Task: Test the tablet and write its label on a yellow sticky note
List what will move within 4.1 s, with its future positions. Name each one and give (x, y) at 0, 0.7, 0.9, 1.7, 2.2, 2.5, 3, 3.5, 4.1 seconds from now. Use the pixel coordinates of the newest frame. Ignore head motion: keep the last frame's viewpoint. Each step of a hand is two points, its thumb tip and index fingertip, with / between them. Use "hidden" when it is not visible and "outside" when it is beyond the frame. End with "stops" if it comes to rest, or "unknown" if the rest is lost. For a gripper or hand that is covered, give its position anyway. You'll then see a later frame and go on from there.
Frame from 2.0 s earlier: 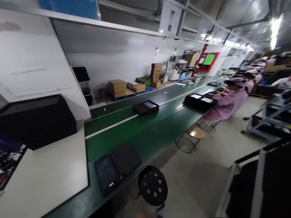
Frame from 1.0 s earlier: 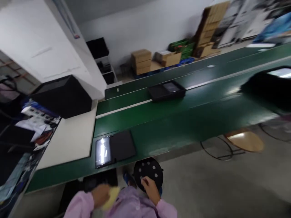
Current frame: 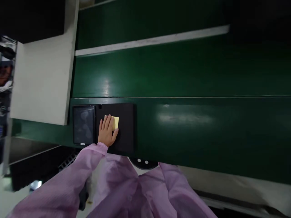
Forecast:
black tablet: (84, 125) (81, 129) (82, 128) (126, 134) (128, 132) (128, 134) (127, 138) (126, 140) (126, 140)
yellow sticky note: (112, 123) (109, 129) (109, 129) (156, 133) (156, 137) (156, 138) (153, 145) stops
left hand: (117, 129)/(113, 117) (93, 117)/(89, 107) (94, 116)/(91, 106) (112, 144)/(107, 130) (112, 118)/(108, 110) (112, 125)/(110, 116) (108, 127)/(110, 120) stops

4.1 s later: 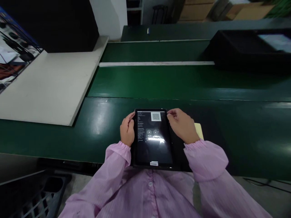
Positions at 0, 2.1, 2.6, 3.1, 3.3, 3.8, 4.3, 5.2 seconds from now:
yellow sticky note: (198, 131) (198, 131) (198, 131) (198, 131) (202, 131) (171, 119) (141, 133) (136, 131)
black pen: hidden hidden hidden outside outside (257, 177) (166, 145) (165, 149)

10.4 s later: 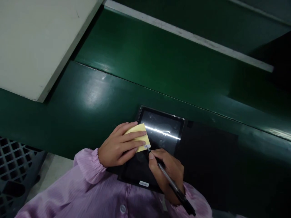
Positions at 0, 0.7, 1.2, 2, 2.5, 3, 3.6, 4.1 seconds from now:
yellow sticky note: (138, 138) (138, 138) (138, 138) (143, 170) (162, 208) outside outside outside
black pen: (171, 181) (173, 181) (174, 181) (183, 204) outside outside outside outside
small white label sticker: (147, 146) (147, 146) (147, 146) (159, 179) outside outside outside hidden
left hand: (134, 148)/(146, 144) (134, 148)/(145, 143) (134, 148)/(146, 143) (142, 166)/(139, 143) (160, 206)/(159, 193) outside outside (150, 168)/(149, 165)
right hand: (152, 155)/(150, 156) (153, 154)/(152, 155) (154, 154)/(152, 156) (174, 188)/(171, 165) outside/(186, 203) outside outside outside

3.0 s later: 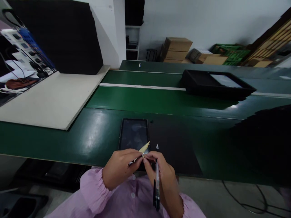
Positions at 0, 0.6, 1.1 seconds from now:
yellow sticky note: (144, 148) (145, 152) (162, 152)
black pen: (157, 180) (159, 182) (194, 181)
left hand: (140, 157)/(145, 158) (140, 158)/(144, 160) (132, 145)/(133, 147)
right hand: (147, 158)/(146, 157) (146, 160)/(148, 160) (174, 161)/(179, 160)

